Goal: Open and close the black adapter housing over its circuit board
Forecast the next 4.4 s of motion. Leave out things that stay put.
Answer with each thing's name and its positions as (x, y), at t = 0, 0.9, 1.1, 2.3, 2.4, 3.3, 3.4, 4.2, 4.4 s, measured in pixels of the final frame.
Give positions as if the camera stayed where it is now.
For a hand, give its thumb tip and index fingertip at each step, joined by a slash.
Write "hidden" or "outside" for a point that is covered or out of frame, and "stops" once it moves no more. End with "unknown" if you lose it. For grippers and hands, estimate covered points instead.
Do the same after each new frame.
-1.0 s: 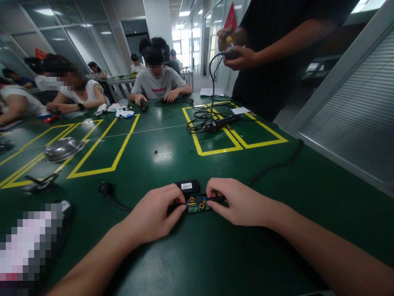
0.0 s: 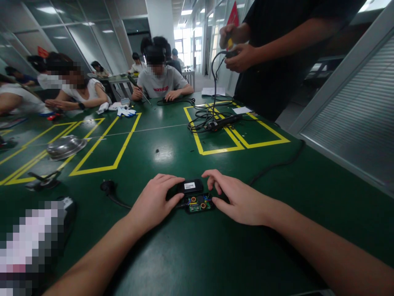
black adapter cover with white label: (190, 186) (199, 201) (199, 201) (191, 187) (191, 187) (191, 185) (196, 190) (199, 203) (199, 201)
left hand: (180, 194)/(185, 182) (189, 211)/(194, 202) (189, 211)/(194, 202) (184, 206)/(184, 212) (183, 205)/(184, 212) (182, 194)/(189, 185) (185, 198)/(192, 188) (189, 213)/(197, 202) (189, 210)/(195, 200)
right hand: (214, 200)/(201, 181) (209, 212)/(207, 201) (208, 211)/(206, 201) (213, 205)/(214, 203) (214, 204)/(214, 204) (211, 202)/(202, 186) (209, 205)/(201, 184) (207, 213)/(206, 201) (207, 211)/(204, 195)

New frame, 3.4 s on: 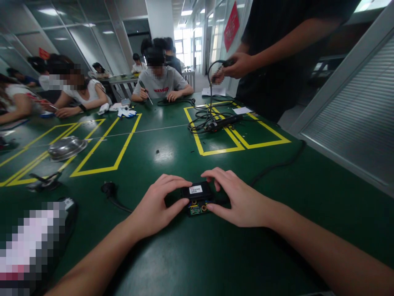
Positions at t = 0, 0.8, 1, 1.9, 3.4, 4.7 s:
black adapter cover with white label: (196, 191) (199, 203) (199, 202) (191, 188) (191, 188) hidden
left hand: (186, 199)/(193, 189) (189, 214)/(197, 202) (189, 211)/(195, 201) (183, 209)/(181, 212) (189, 211)/(196, 188) (206, 223)/(217, 193)
right hand: (210, 205)/(201, 185) (207, 213)/(206, 201) (207, 211)/(205, 195) (211, 204)/(214, 203) (214, 182)/(204, 177) (214, 171)/(206, 164)

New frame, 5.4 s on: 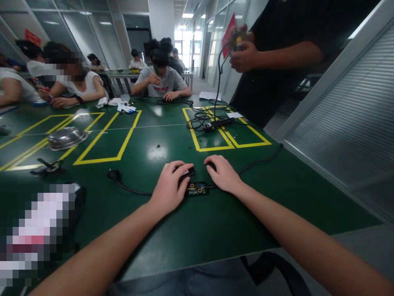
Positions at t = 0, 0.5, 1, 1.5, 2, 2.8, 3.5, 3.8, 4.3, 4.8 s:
black adapter cover with white label: (187, 173) (189, 177) (184, 175) (184, 175) (183, 173) (191, 185) (193, 186) (194, 185) stops
left hand: (187, 178)/(194, 168) (189, 184)/(187, 185) (190, 190)/(185, 189) (181, 185)/(181, 189) (176, 174)/(182, 167) (188, 191)/(195, 182) (190, 193)/(198, 182) (192, 192)/(197, 180) stops
right hand: (208, 166)/(204, 167) (204, 180)/(207, 181) (205, 186)/(203, 183) (204, 180)/(204, 182) (199, 180)/(203, 176) (199, 180)/(199, 181) stops

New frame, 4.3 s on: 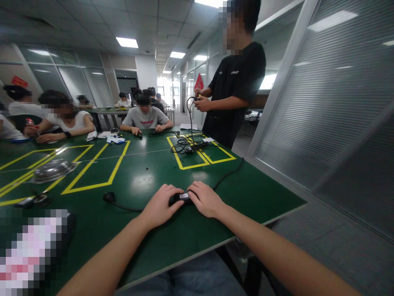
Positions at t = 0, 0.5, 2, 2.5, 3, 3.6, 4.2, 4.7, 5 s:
black adapter cover with white label: (183, 197) (181, 197) (183, 198) (184, 198) (185, 197) (176, 189) stops
left hand: (182, 202)/(184, 195) (179, 203)/(182, 196) (180, 203)/(182, 197) (182, 203)/(185, 195) (182, 204)/(185, 195) (172, 193)/(173, 186) (176, 204)/(175, 204) (172, 198)/(173, 204) (173, 199)/(173, 205)
right hand: (187, 193)/(186, 195) (186, 195)/(186, 195) (194, 183)/(189, 191) (193, 184)/(189, 190) (193, 186)/(189, 192) (192, 190)/(192, 195) (190, 192)/(194, 198) (196, 188)/(192, 189) (195, 188)/(191, 187)

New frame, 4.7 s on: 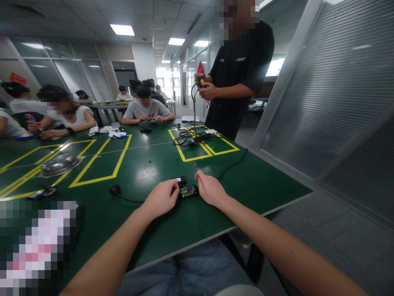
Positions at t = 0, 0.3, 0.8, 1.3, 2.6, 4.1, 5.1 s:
black adapter cover with white label: (179, 181) (179, 181) (179, 181) (189, 188) (189, 189) (181, 185) (180, 183)
left hand: (176, 189)/(177, 195) (176, 190)/(177, 196) (176, 188)/(179, 186) (187, 192)/(191, 182) (187, 195)/(191, 186) (178, 185)/(176, 190) (178, 187)/(176, 191)
right hand: (199, 179)/(195, 180) (198, 179)/(194, 178) (197, 180)/(193, 180) (199, 174)/(194, 176) (197, 177)/(193, 183) (192, 183)/(194, 188) (198, 180)/(195, 180)

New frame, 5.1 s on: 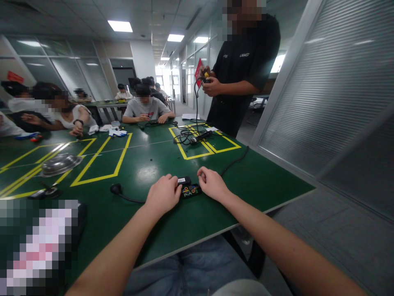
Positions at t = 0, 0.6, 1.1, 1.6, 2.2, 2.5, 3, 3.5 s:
black adapter cover with white label: (182, 181) (182, 181) (182, 181) (186, 181) (191, 187) (190, 187) (183, 181) (185, 180)
left hand: (180, 185)/(178, 189) (180, 184)/(180, 183) (177, 189)/(181, 188) (183, 187)/(187, 177) (187, 194)/(193, 184) (186, 191)/(190, 181) (179, 184)/(178, 187) (183, 190)/(180, 193)
right hand: (200, 178)/(196, 177) (199, 176)/(196, 177) (197, 177)/(197, 179) (200, 173)/(196, 176) (191, 179)/(195, 183) (194, 176)/(195, 182) (193, 181)/(195, 184) (192, 181)/(196, 184)

